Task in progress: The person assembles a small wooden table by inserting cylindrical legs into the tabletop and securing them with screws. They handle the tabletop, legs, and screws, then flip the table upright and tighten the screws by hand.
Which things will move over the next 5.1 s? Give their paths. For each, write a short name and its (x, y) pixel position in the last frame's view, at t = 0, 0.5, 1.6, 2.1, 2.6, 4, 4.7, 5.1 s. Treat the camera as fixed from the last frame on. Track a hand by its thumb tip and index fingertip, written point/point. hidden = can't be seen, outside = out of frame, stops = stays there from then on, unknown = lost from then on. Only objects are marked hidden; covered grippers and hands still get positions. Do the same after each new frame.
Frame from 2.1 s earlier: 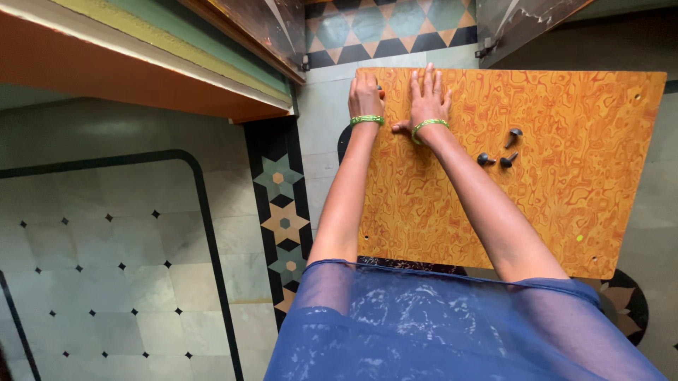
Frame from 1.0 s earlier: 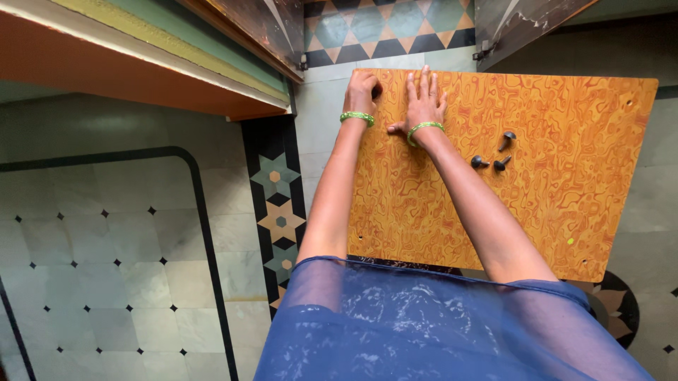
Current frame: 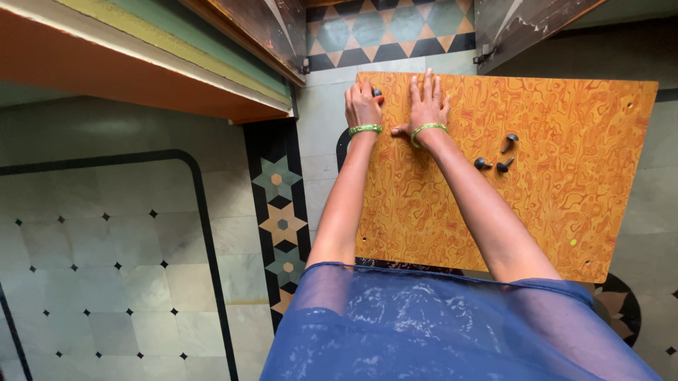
black knob-headed screw: (376, 93) (377, 95) (377, 96) (376, 95) (377, 94) (377, 92) (358, 90) (358, 90)
black knob-headed screw: (511, 142) (511, 142) (511, 142) (511, 142) (511, 142) (511, 142) (511, 142) (541, 147)
left hand: (378, 99)/(370, 86) (371, 89)/(374, 86) (371, 97)/(375, 88) (377, 99)/(372, 92) (373, 98)/(374, 89) (377, 96)/(373, 91) (399, 140)/(389, 104) (415, 170)/(405, 127)
right hand: (391, 137)/(417, 75) (390, 136)/(415, 75) (389, 137)/(414, 76) (392, 137)/(416, 77) (391, 136)/(416, 75) (390, 135)/(414, 76) (416, 153)/(416, 130) (484, 128)/(494, 115)

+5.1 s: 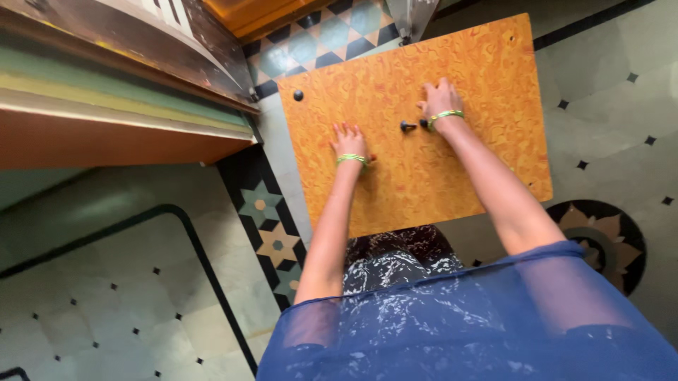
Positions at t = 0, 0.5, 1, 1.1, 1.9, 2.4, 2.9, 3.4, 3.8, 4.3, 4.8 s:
black knob-headed screw: (451, 104) (484, 100) (532, 120) (540, 124) (531, 123) (540, 82) (545, 50) (528, 43) (509, 54) (504, 52) (505, 46)
left hand: (375, 159)/(354, 124) (383, 149)/(364, 135) (677, 268)/outside (667, 271)/outside (498, 94)/(492, 80) (485, 92)/(480, 86) (457, 121)/(458, 85) (466, 125)/(459, 85) (461, 77)/(460, 62) stops
right hand: (420, 104)/(425, 91) (458, 91)/(461, 86) (492, 99)/(495, 92) (497, 101)/(500, 94) (498, 99)/(503, 99) (498, 88)/(498, 88) (500, 75)/(500, 70) (482, 68)/(485, 68) (482, 78)/(487, 72) (479, 81)/(483, 78) (475, 80)/(477, 78)

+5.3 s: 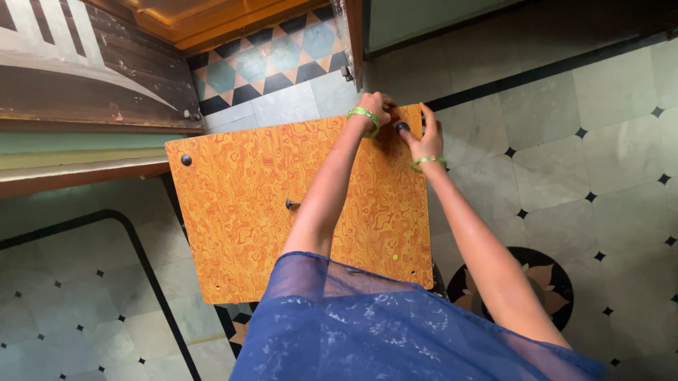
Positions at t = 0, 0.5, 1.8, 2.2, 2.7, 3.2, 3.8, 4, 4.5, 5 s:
black knob-headed screw: (403, 127) (402, 126) (423, 125) (412, 128) (410, 125) (408, 125) (405, 127) stops
right hand: (401, 132)/(418, 110) (403, 130)/(411, 113) (424, 126)/(422, 123) (413, 130)/(413, 123) (408, 130)/(409, 124) (405, 132)/(408, 126) (402, 131)/(429, 119) (401, 132)/(412, 131) (401, 132)/(420, 114) (405, 130)/(405, 122)

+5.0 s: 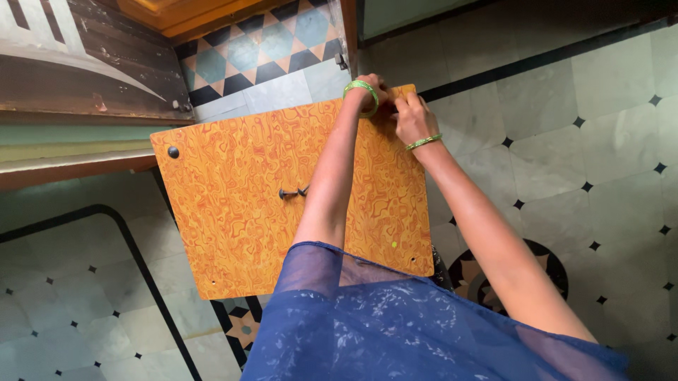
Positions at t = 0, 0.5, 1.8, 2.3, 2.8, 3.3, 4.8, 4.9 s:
black knob-headed screw: (395, 112) (394, 109) (395, 102) (393, 107) (394, 107) (399, 101) (398, 94) (397, 95)
left hand: (390, 98)/(383, 89) (386, 98)/(383, 89) (389, 91)/(380, 84) (383, 96)/(382, 92) (383, 96)/(386, 91) (381, 99)/(376, 67) (401, 155)/(377, 110) (400, 155)/(377, 110)
right hand: (400, 112)/(399, 105) (404, 111)/(400, 104) (404, 103)/(398, 94) (397, 110)/(394, 100) (396, 110)/(398, 99) (402, 106)/(402, 91) stops

